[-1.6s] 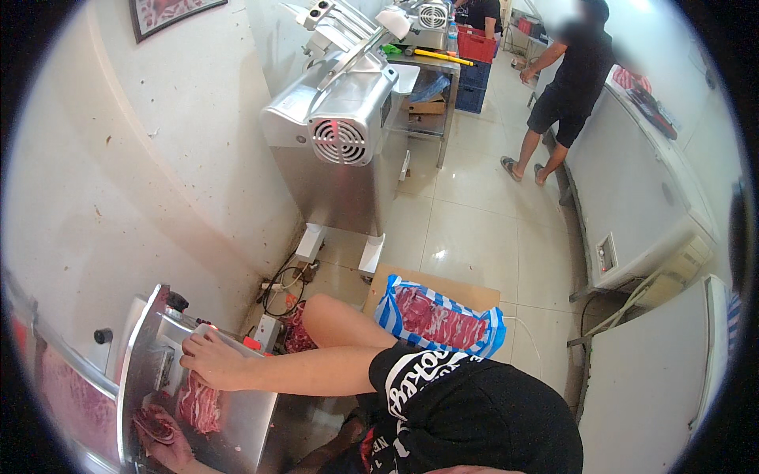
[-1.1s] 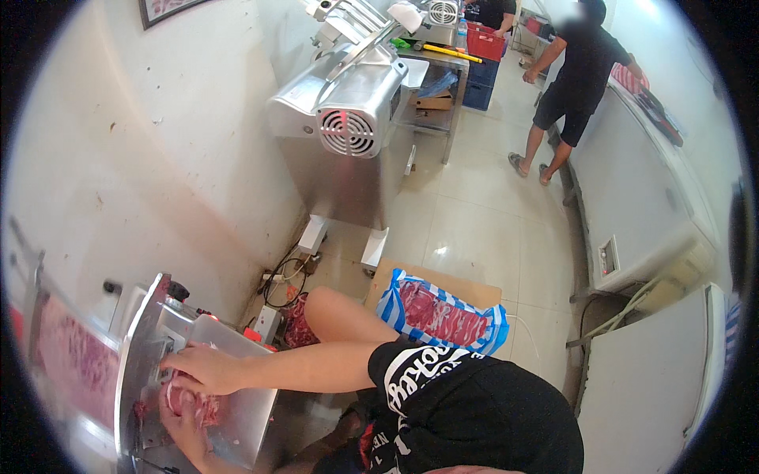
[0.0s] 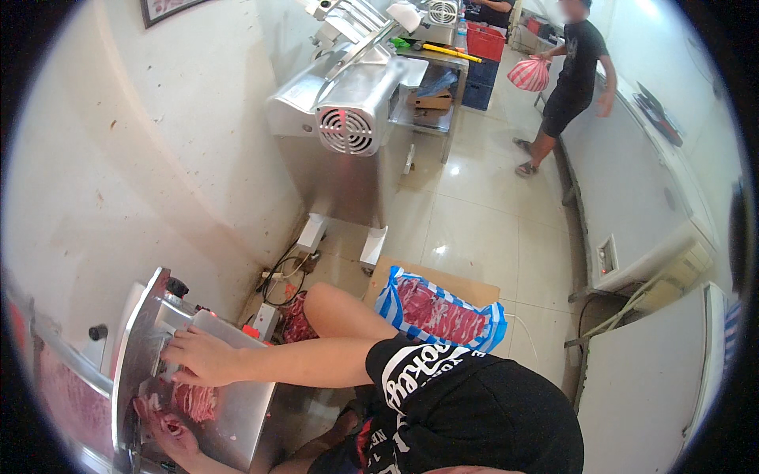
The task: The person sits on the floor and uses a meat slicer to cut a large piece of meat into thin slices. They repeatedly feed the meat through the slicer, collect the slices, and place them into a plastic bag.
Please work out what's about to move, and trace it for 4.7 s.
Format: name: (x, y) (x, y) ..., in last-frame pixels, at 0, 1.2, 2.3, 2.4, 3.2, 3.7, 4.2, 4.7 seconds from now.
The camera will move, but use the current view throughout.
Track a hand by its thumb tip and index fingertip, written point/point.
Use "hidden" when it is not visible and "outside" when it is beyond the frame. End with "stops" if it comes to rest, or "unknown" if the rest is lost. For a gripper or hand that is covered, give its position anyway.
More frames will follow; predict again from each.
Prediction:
stack of thin meat slices: (197, 399) (193, 385) (194, 383) (192, 383) (194, 379) (192, 383) (200, 372) (212, 361)
thin curled meat slice: hidden hidden hidden hidden hidden (161, 402) (187, 359) hidden
left hand: (148, 412)/(138, 397) (141, 398)/(133, 385) (137, 397)/(133, 383) (142, 397)/(136, 382) (144, 393)/(141, 381) (145, 397)/(139, 384) (189, 381)/(171, 371) (134, 392)/(133, 380)
right hand: (176, 378)/(167, 356) (192, 345)/(179, 333) (195, 342)/(183, 326) (193, 344)/(181, 328) (196, 337)/(185, 326) (189, 346)/(178, 331) (197, 336)/(188, 318) (245, 296)/(242, 286)

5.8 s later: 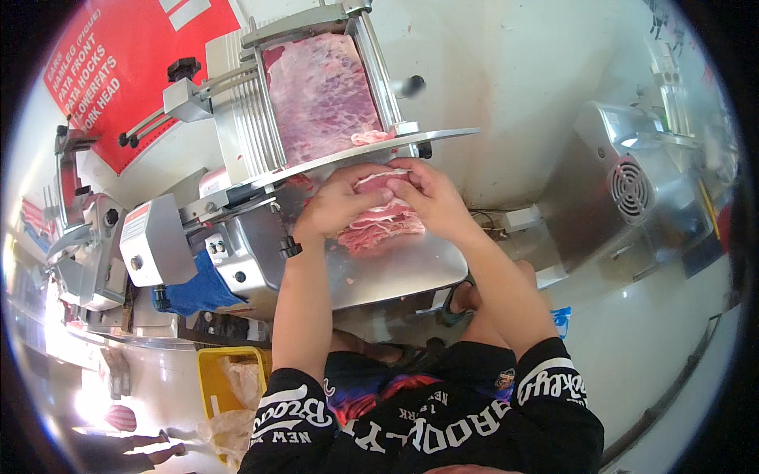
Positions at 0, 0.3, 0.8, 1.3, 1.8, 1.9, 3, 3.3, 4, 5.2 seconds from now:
stack of thin meat slices: (382, 225) (376, 220) (441, 219) (603, 308) (524, 359) (524, 365) hidden hidden hidden hidden
blue and white striped plastic bag: (560, 320) (560, 320) (560, 320) (560, 320) (581, 357) (580, 355) (564, 353) (558, 354) (559, 364) (559, 364)
left hand: (388, 196)/(388, 176) (349, 210)/(338, 188) (427, 236)/(417, 202) (555, 326)/(559, 291) (552, 325)/(547, 326) (552, 326)/(547, 328) (555, 325)/(550, 329) (554, 326)/(549, 329) (422, 277)/(419, 256) (333, 266)/(321, 252)
right hand: (400, 180)/(397, 171) (404, 196)/(413, 177) (459, 206)/(451, 207) (605, 316)/(624, 295) (530, 372)/(545, 358) (533, 374)/(546, 361) (524, 398)/(521, 403) (530, 395)/(526, 398) (481, 263)/(481, 234) (310, 225)/(311, 223)

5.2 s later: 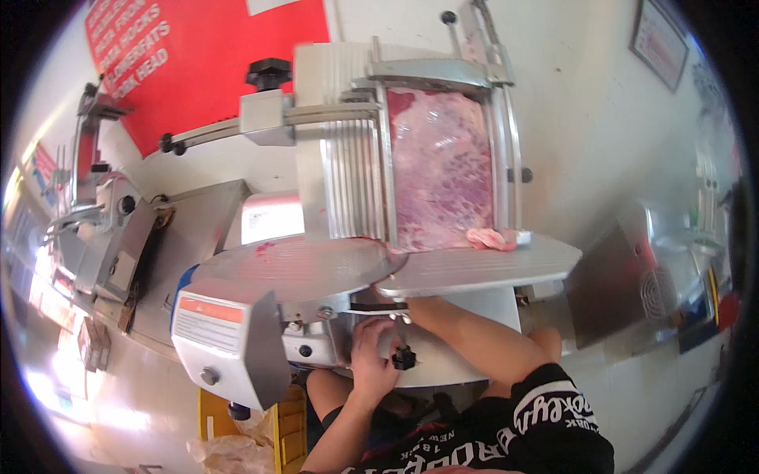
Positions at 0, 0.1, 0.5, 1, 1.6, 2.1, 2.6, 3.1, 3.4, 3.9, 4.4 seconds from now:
stack of thin meat slices: hidden hidden hidden hidden hidden hidden (349, 241) (365, 271) (422, 287) (422, 302) (432, 305)
left hand: (394, 341)/(386, 326) (389, 339)/(383, 325) (386, 339)/(379, 327) (373, 331)/(369, 319) (361, 324)/(358, 314) (329, 231)/(342, 224) (343, 225)/(356, 221) (361, 252)/(373, 236) (410, 284)/(409, 260) (338, 229)/(356, 220) (369, 256)/(377, 236)
right hand: (364, 285)/(361, 280) (367, 281)/(365, 273) (457, 296)/(444, 282) (510, 271)/(504, 261) (470, 287)/(468, 282) (466, 284)/(464, 299) (483, 277)/(486, 279) (477, 266)/(484, 254) (451, 281)/(456, 265) (425, 317)/(429, 290) (438, 297)/(447, 269)

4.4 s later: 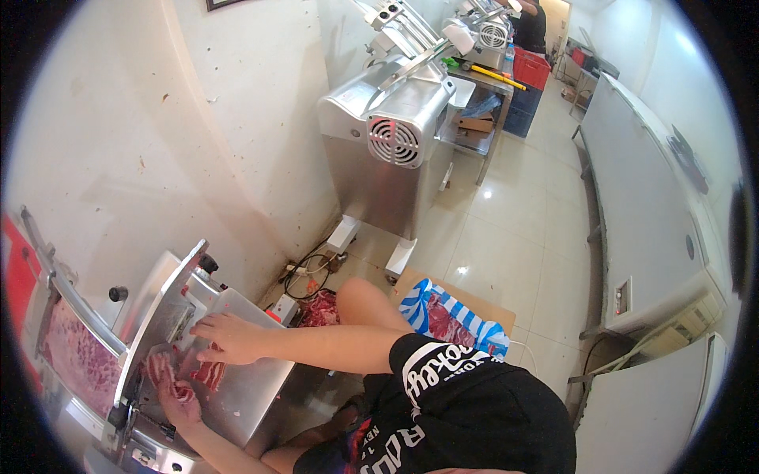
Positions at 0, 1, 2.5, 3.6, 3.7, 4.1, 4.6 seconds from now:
stack of thin meat slices: (210, 371) (213, 371) (214, 360) stops
thin curled meat slice: hidden hidden hidden (164, 372) (168, 374) (199, 344) hidden
left hand: (158, 378)/(153, 358) (143, 377)/(142, 361) (155, 366)/(152, 355) (146, 363)/(148, 351) (150, 367)/(149, 352) (202, 353)/(189, 344) (137, 368)/(140, 352)
right hand: (204, 362)/(193, 338) (222, 364)/(214, 350) (221, 335)/(213, 321) (223, 339)/(214, 323) (218, 340)/(210, 322) (213, 334)/(205, 320) (225, 339)/(216, 325)

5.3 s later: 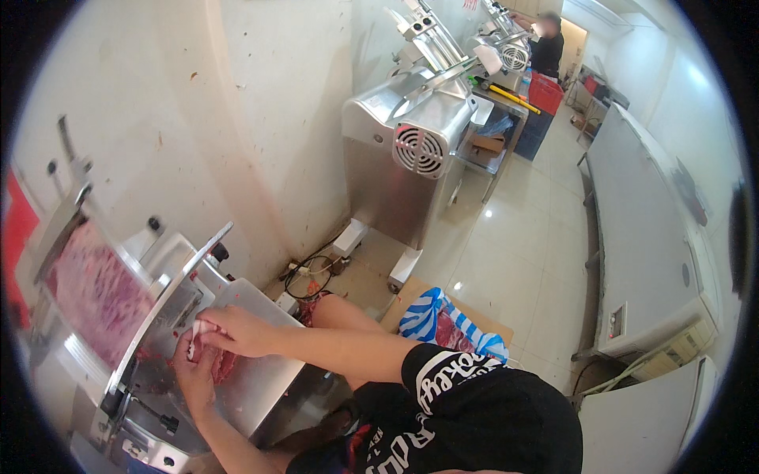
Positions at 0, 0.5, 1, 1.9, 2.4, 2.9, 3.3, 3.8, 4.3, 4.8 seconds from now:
thin curled meat slice: hidden hidden hidden hidden hidden hidden (169, 357) (205, 341) hidden hidden
left hand: (205, 342)/(195, 329) (146, 364)/(144, 350) (161, 353)/(156, 339) (144, 354)/(144, 341) (188, 348)/(179, 337) (181, 357)/(174, 348) (147, 353)/(151, 341) (217, 347)/(202, 330) (142, 351)/(143, 341) (154, 355)/(149, 348)
right hand: (209, 338)/(206, 325) (237, 327)/(221, 305) (228, 326)/(216, 304) (238, 325)/(224, 310) (216, 330)/(208, 310) (238, 314)/(226, 300) (236, 319)/(224, 304) (217, 334)/(212, 319) (239, 317)/(226, 304) (228, 319)/(217, 301)

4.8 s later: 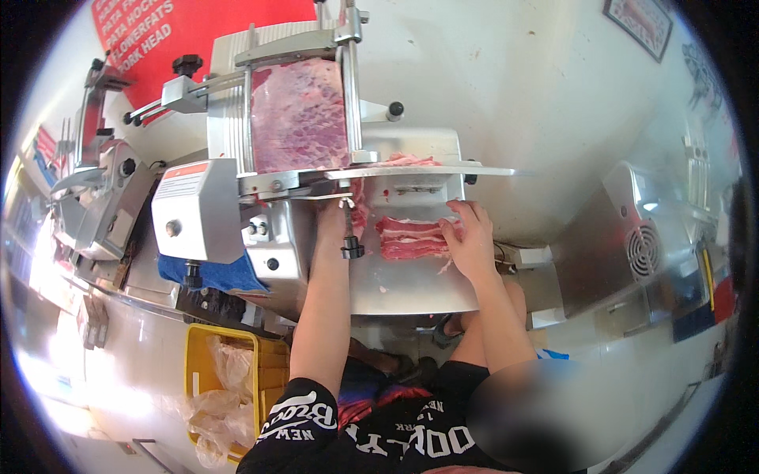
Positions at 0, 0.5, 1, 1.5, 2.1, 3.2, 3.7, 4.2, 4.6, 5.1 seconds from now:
thin curled meat slice: (357, 206) (417, 220) hidden hidden hidden hidden hidden hidden hidden hidden
thin curled meat slice: hidden hidden (363, 197) (415, 219) hidden hidden hidden hidden hidden hidden
thin curled meat slice: hidden hidden hidden hidden hidden hidden (359, 212) (356, 230) (363, 232) (373, 240)
left hand: (351, 187)/(350, 179) (407, 229)/(398, 214) (347, 176)/(359, 174) (419, 230)/(417, 213) (348, 174)/(357, 171) (338, 179)/(339, 168) (344, 186)/(353, 183) (333, 197)/(342, 197) (336, 196)/(340, 191) (368, 198)/(371, 198)
right hand: (446, 224)/(452, 205) (438, 221)/(442, 206) (448, 231)/(448, 213) (430, 222)/(432, 212) (445, 230)/(446, 215) (455, 189)/(464, 175) (473, 191)/(470, 190) (472, 240)/(470, 238) (457, 249)/(457, 237) (496, 225)/(497, 217)

